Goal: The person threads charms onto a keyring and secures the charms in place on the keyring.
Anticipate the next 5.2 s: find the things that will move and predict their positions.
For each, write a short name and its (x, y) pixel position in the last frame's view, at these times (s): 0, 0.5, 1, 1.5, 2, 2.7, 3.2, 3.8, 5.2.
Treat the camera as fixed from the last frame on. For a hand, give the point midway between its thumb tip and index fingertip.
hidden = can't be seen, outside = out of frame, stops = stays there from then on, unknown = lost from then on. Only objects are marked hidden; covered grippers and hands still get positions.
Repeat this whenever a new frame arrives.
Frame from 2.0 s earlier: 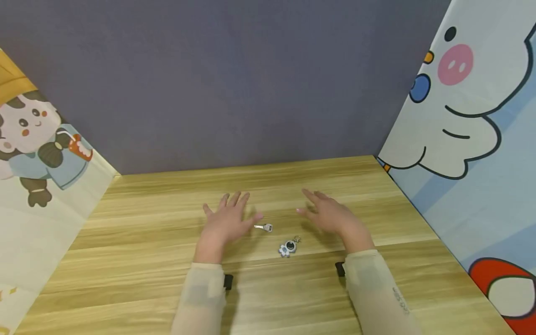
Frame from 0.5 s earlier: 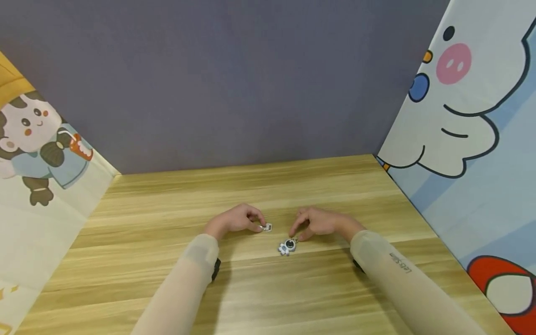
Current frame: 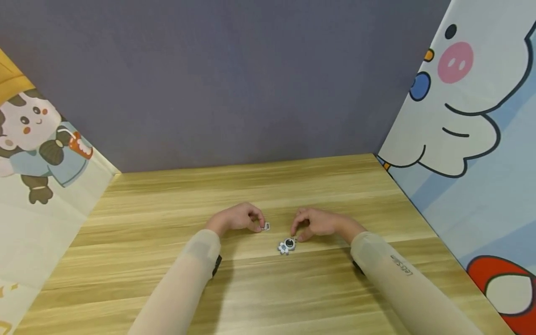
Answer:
small silver key with ring: (265, 226) (266, 227) (264, 227) (264, 226) (262, 226) (260, 228) (257, 228) (268, 212) (271, 209)
white astronaut charm with chain: (286, 246) (286, 246) (286, 246) (287, 246) (287, 246) (287, 246) (286, 246) (308, 214) (290, 217)
left hand: (264, 231) (262, 233) (261, 233) (261, 229) (261, 227) (261, 226) (260, 222) (270, 208) (273, 201)
right hand: (298, 240) (300, 240) (300, 240) (301, 238) (301, 236) (300, 236) (301, 228) (299, 200) (284, 200)

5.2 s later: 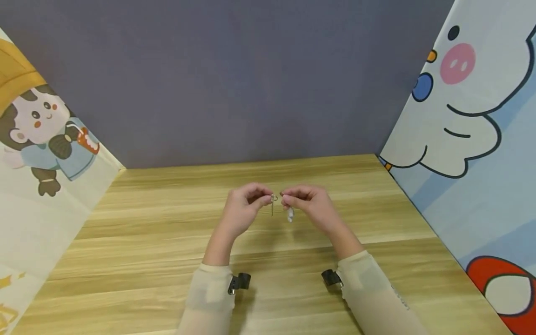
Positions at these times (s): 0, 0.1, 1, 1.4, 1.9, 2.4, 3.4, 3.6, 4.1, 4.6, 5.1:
small silver key with ring: (272, 206) (273, 206) (275, 204) (272, 203) (275, 207) (274, 209) (274, 220) (273, 220) (271, 216) (267, 210) (267, 208)
left hand: (274, 197) (274, 198) (276, 198) (272, 197) (273, 201) (272, 202) (274, 210) (273, 211) (274, 210) (269, 202) (272, 202)
right hand: (286, 197) (282, 199) (282, 199) (280, 197) (279, 202) (278, 202) (279, 214) (278, 215) (277, 210) (274, 205) (275, 202)

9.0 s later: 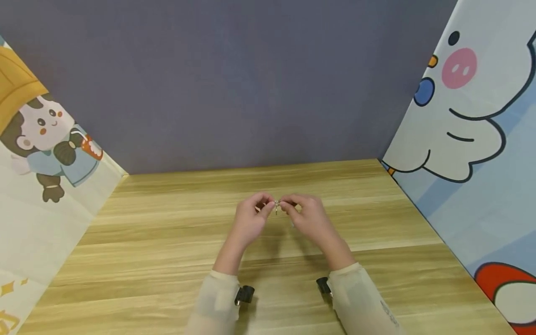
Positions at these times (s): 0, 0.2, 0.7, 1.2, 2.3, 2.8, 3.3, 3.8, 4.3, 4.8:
left hand: (277, 205) (278, 204) (275, 201) (274, 201) (275, 195) (277, 195) (276, 194) (273, 198) stops

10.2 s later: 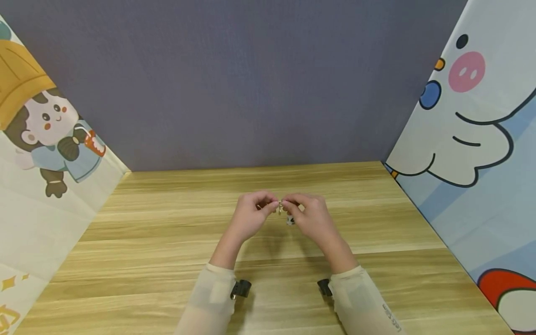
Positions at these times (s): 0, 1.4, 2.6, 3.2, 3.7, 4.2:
small silver key with ring: (279, 208) (278, 210) (268, 206) (260, 212) stops
white astronaut charm with chain: (291, 220) (290, 222) (299, 213) (299, 215) (300, 212) (302, 210)
left hand: (280, 206) (278, 207) (275, 210) (270, 215) (265, 212) (264, 213)
right hand: (284, 204) (283, 205) (285, 212) (290, 219) (294, 214) (297, 214)

